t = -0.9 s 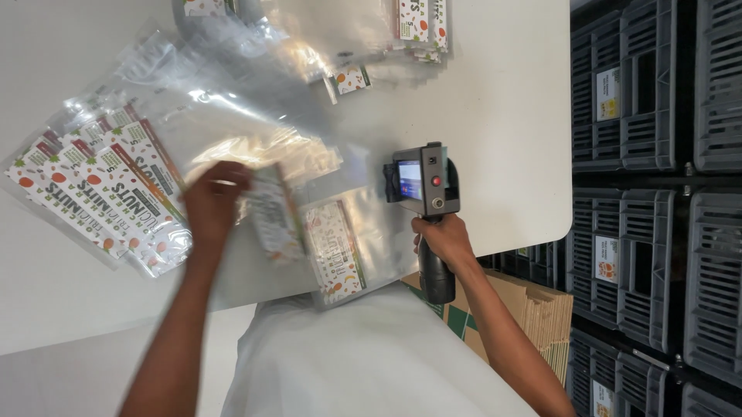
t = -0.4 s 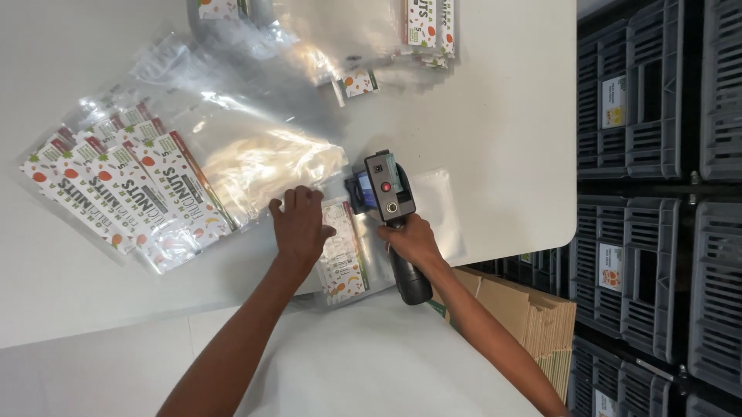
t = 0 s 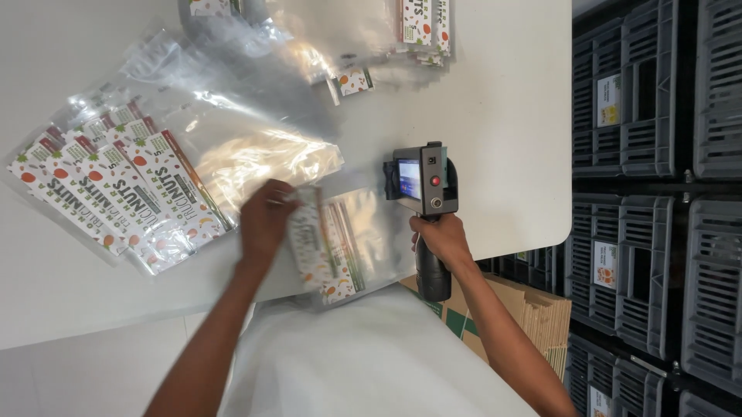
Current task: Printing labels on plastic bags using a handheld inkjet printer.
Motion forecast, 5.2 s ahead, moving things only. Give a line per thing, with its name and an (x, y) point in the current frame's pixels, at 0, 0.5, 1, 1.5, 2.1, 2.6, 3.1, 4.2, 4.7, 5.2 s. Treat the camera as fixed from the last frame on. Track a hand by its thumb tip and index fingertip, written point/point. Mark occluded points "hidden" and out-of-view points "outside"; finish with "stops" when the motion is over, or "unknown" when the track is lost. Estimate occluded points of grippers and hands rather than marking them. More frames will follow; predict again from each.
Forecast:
black handheld inkjet printer: (425, 197) (383, 204) (420, 199) (385, 201) (428, 191) (383, 204) (410, 193) (424, 193) (373, 206) (424, 195)
clear bag with printed header: (354, 226) (206, 170) (206, 170) hidden hidden hidden hidden hidden hidden hidden
clear bag with printed header: hidden (379, 236) (326, 211) (201, 173) (201, 173) hidden hidden hidden hidden hidden
clear bag with printed header: hidden hidden (378, 235) (378, 235) (371, 230) (205, 163) (192, 170) hidden hidden hidden
clear bag with printed header: hidden hidden hidden hidden hidden (376, 234) (374, 234) (189, 174) hidden hidden
clear bag with printed header: hidden hidden hidden hidden hidden hidden hidden (376, 232) (199, 174) (201, 174)
left hand: (300, 205)/(292, 192) (322, 235)/(307, 199) (262, 199)/(254, 186) (322, 236)/(306, 205) (316, 203)/(313, 197) (152, 176)/(33, 161) (313, 231)/(301, 207) (326, 220)/(317, 202) (222, 186)/(175, 154) (326, 228)/(313, 203)
right hand: (409, 225)/(413, 232) (373, 234)/(384, 240) (405, 227)/(411, 230) (372, 229)/(385, 240) (413, 222)/(416, 225) (379, 236)/(381, 238) (394, 224)/(404, 225) (409, 221)/(414, 225) (364, 233)/(375, 234) (406, 225)/(409, 221)

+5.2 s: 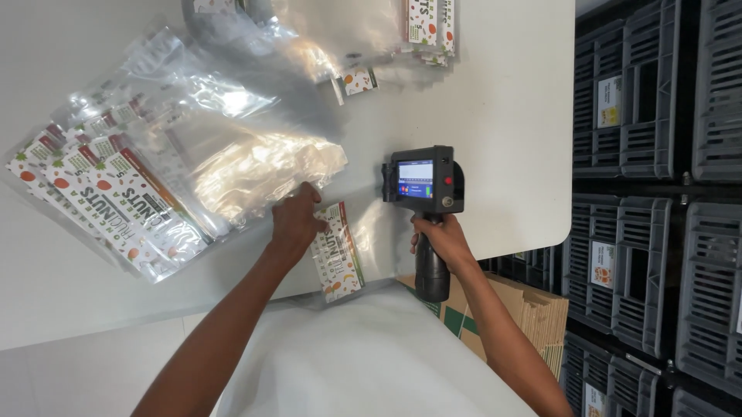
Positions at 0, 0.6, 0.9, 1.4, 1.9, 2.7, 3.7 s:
black handheld inkjet printer: (428, 197) (394, 206) (375, 207) (465, 193) (481, 154) (489, 182) (489, 182)
pile of clear printed plastic bags: (180, 156) (180, 156) (180, 156) (180, 156) (180, 156) (277, 173) (337, 233)
clear bag with printed header: (378, 236) (225, 165) (198, 176) (198, 176) hidden hidden hidden
clear bag with printed header: hidden (375, 236) (375, 236) (382, 243) (252, 192) hidden hidden
left hand: (328, 228)/(316, 204) (130, 156)/(101, 141) (287, 215)/(271, 192) (327, 232)/(307, 202) (142, 178)/(36, 172) (204, 153)/(145, 138) (275, 170)/(219, 171)
right hand: (409, 227)/(412, 223) (387, 238)/(389, 244) (368, 234)/(377, 236) (440, 221)/(441, 216) (459, 175)/(454, 178) (344, 161)/(367, 151) (396, 206)/(417, 175)

